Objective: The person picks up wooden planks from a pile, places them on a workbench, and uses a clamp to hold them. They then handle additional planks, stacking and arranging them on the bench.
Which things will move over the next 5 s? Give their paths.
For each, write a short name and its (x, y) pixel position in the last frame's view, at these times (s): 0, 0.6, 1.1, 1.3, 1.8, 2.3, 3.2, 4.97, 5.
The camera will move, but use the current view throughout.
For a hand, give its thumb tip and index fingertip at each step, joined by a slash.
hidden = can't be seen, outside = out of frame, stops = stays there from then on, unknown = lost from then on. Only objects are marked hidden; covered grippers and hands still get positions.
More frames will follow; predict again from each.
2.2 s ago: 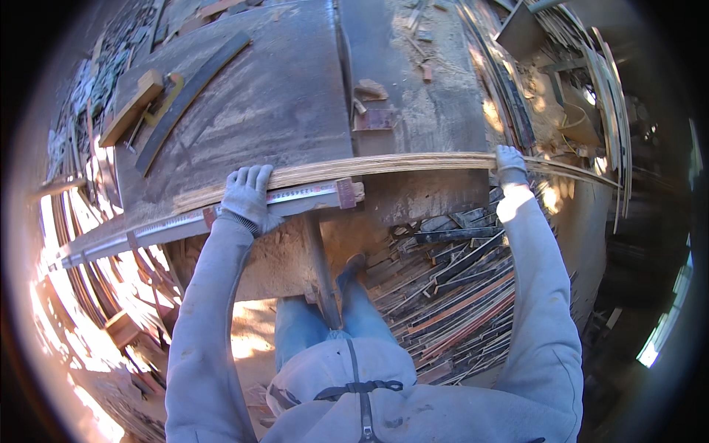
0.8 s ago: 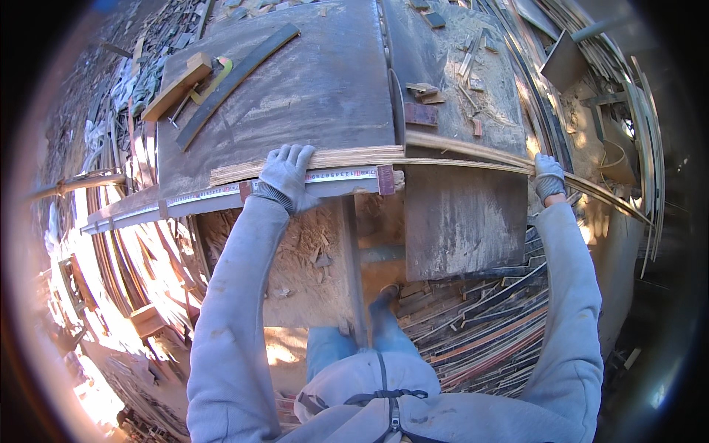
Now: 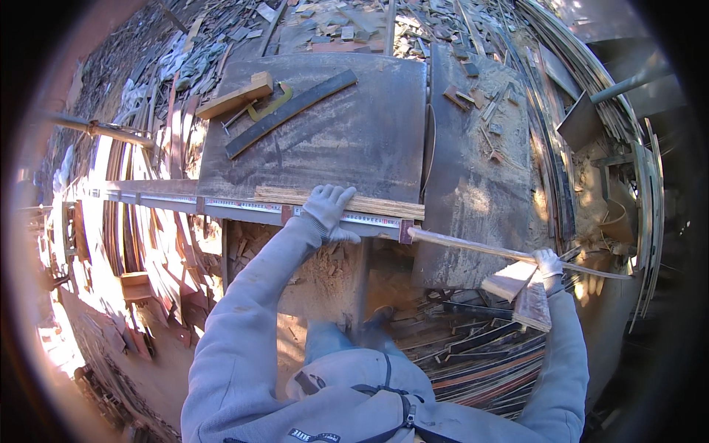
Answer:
bundle of long plywood strips: (526, 271) (551, 207) (478, 166) (453, 152) (423, 173) (426, 174) (427, 207) (411, 220) (413, 219)
stack of short dark brown planks: (341, 204) (332, 177) (292, 126) stops
sliding saw table with ruler fence: (321, 133) (315, 144) stops
left hand: (356, 241)/(351, 188) (351, 188)/(348, 175) (321, 81)/(338, 93) (314, 136)/(309, 139) (273, 176)/(273, 182) (284, 179)/(280, 189) (338, 220)/(324, 198) (306, 233)/(313, 198) (305, 232)/(313, 196)
right hand: (535, 259)/(536, 257) (548, 194)/(545, 185) (515, 168)/(512, 156) (488, 170)/(484, 158) (433, 179)/(425, 165) (469, 180)/(457, 154) (508, 213)/(502, 201) (482, 235)/(477, 221) (482, 234)/(476, 221)

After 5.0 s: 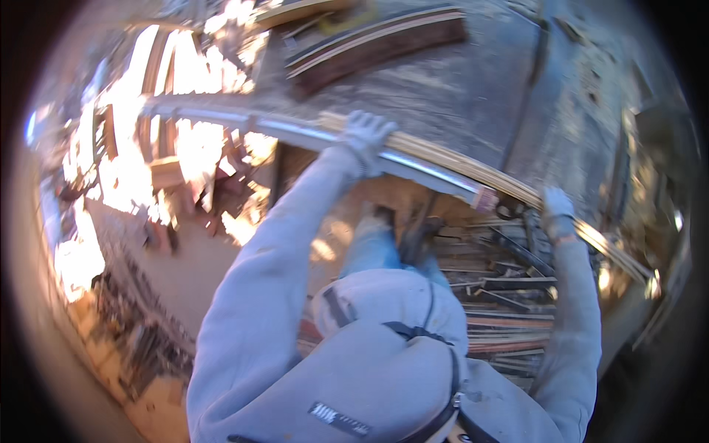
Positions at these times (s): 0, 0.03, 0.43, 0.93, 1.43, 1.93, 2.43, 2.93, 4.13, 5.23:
bundle of long plywood strips: (487, 176) (489, 175) (516, 183) (513, 177) (517, 176) (561, 243) (589, 190) (589, 106) (480, 153) (489, 147)
stack of short reddish planks: hidden hidden hidden hidden hidden (428, 141) (430, 135) (391, 15) (371, 5) (371, 5)
sliding saw table with ruler fence: (399, 72) (403, 70) (420, 59) (421, 47) (420, 47) (422, 46) (404, 62) (387, 74) (387, 74) (398, 45)
left hand: (379, 161)/(393, 126) (378, 160)/(394, 125) (375, 159)/(389, 119) (375, 152)/(389, 113) (376, 148)/(390, 111) (381, 160)/(393, 107) (392, 140)/(394, 119) (358, 42)/(345, 25) (376, 136)/(380, 115) (374, 127)/(386, 96)
right hand: (543, 211)/(543, 196) (543, 210)/(543, 195) (542, 203)/(547, 189) (540, 197)/(550, 185) (542, 194)/(550, 181) (538, 234)/(541, 220) (555, 212)/(556, 188) (560, 121)/(555, 105) (554, 191)/(554, 179) (539, 183)/(539, 171)

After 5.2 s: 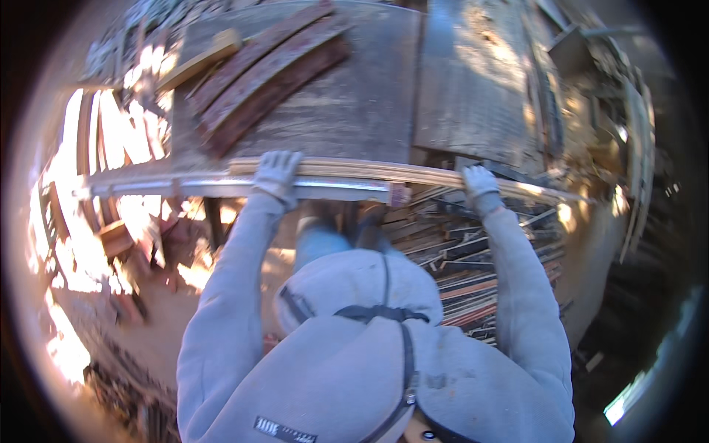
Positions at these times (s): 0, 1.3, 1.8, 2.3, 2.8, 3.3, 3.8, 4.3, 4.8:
bundle of long plywood strips: (410, 174) (483, 170) (520, 181) (536, 141) (452, 156) (397, 199) (394, 208) (413, 124) (403, 96)
stack of short reddish planks: hidden (320, 112) (333, 165) (303, 86) outside stops
sliding saw table with ruler fence: (301, 89) (295, 47) (296, 77) (307, 123) (307, 123) (307, 123) (307, 123) (324, 51) (326, 23)
left hand: (296, 189)/(299, 155) (292, 154)/(290, 114) (319, 180)/(315, 151) (281, 107)/(263, 82) (345, 192)/(348, 155) (299, 207)/(306, 180) (333, 249)/(317, 186) (318, 151)/(313, 103) (312, 122)/(313, 76)
right hand: (468, 187)/(465, 176) (456, 168)/(453, 157) (495, 200)/(490, 184) (514, 151)/(508, 137) (390, 171)/(385, 163) (478, 211)/(476, 195) (477, 217)/(473, 204) (465, 139)/(461, 125) (466, 111)/(464, 97)

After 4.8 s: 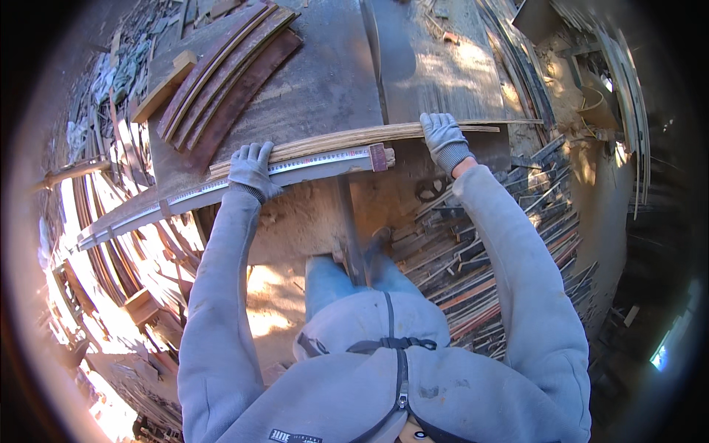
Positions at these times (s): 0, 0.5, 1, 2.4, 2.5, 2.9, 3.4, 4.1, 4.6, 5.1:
bundle of long plywood strips: (360, 137) (352, 130) (301, 124) (316, 237) (319, 238) (323, 237) (312, 230) (291, 114) (292, 110) (307, 203)
sliding saw table with ruler fence: (271, 78) (267, 66) (267, 59) (273, 153) (273, 153) (273, 153) (273, 153) (264, 59) (270, 56) (279, 129)
short reddish offcut board: hidden hidden (473, 153) (454, 118) (454, 118) (454, 118) (454, 118) (454, 118) (454, 118) (449, 129)
left hand: (282, 187)/(269, 143) (283, 181)/(270, 138) (279, 168)/(264, 126) (310, 269)/(290, 237) (310, 270)/(291, 239) (311, 270)/(292, 243) (301, 258)/(289, 232) (271, 151)/(262, 110) (273, 151)/(261, 110) (296, 238)/(277, 205)
right hand: (429, 130)/(423, 116) (425, 125)/(421, 116) (426, 145)/(432, 131) (332, 223)/(329, 218) (327, 225)/(327, 220) (310, 233)/(310, 229) (305, 227)/(307, 222) (298, 131)/(290, 97) (312, 136)/(318, 95) (458, 169)/(468, 157)

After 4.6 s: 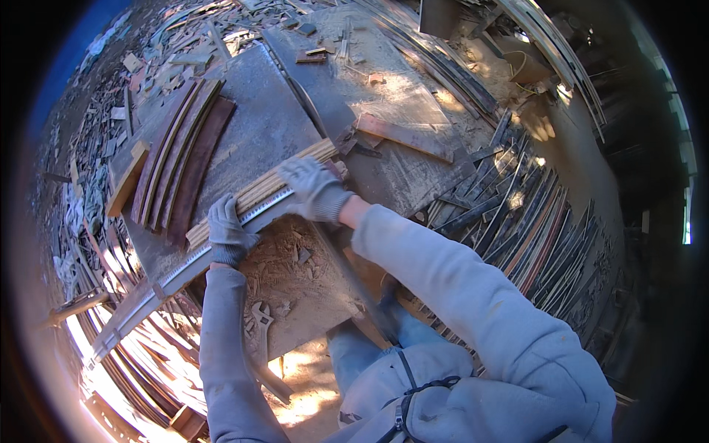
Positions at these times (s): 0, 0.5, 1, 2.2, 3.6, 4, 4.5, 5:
bundle of long plywood strips: (264, 188) (310, 267) (338, 289) (338, 289) (321, 298) (312, 273) (327, 257) (264, 186)
sliding saw table with ruler fence: (224, 144) (257, 209) (267, 234) (267, 234) (295, 226) (264, 216) stops
short reddish offcut board: (405, 136) (405, 149) (352, 194) (327, 138) hidden hidden hidden hidden
left hand: (260, 231)/(236, 198) (312, 301)/(284, 278) (339, 222)/(317, 190) (303, 166)/(291, 151) (415, 293)/(400, 273) (342, 304)/(310, 271) (346, 281)/(323, 243) (244, 204)/(269, 184)
right hand: (290, 206)/(281, 167) (428, 180)/(432, 166) (392, 184)/(377, 163) (360, 135)/(357, 116) (534, 286)/(529, 289) (553, 237)/(547, 231) (384, 206)/(387, 205) (315, 219)/(322, 183)

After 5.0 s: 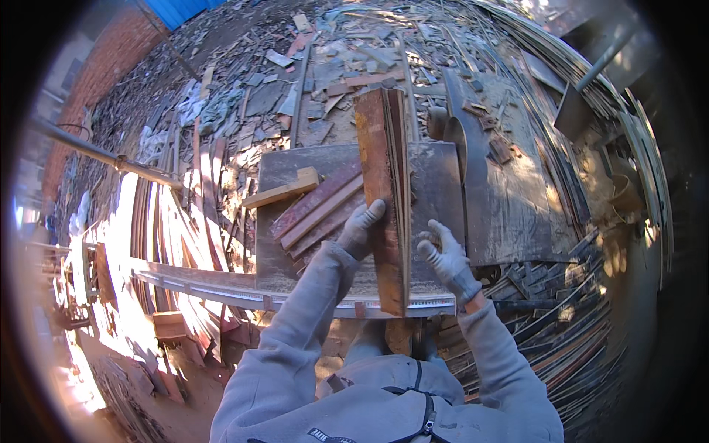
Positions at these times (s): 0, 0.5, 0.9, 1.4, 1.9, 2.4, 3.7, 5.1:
bundle of long plywood strips: (385, 199) (359, 219) (362, 239) (346, 235) (327, 210) stops
worn brown plank with rough edge: (377, 199) (342, 229) (364, 233) (416, 242) (410, 287) (467, 305) (505, 331) (432, 294)
left hand: (378, 205)/(397, 201) (333, 241)/(383, 223) (364, 240)/(375, 237) (326, 204)/(322, 217) (335, 180)/(354, 198) (424, 232)/(430, 232) (456, 179)/(429, 141) (457, 277)/(465, 257)
right hand: (420, 245)/(433, 223) (394, 290)/(409, 241) (396, 300)/(409, 258) (440, 301)/(433, 275) (425, 336)/(422, 320) (482, 329)/(455, 329) (517, 316)/(487, 320) (446, 288)/(443, 289)

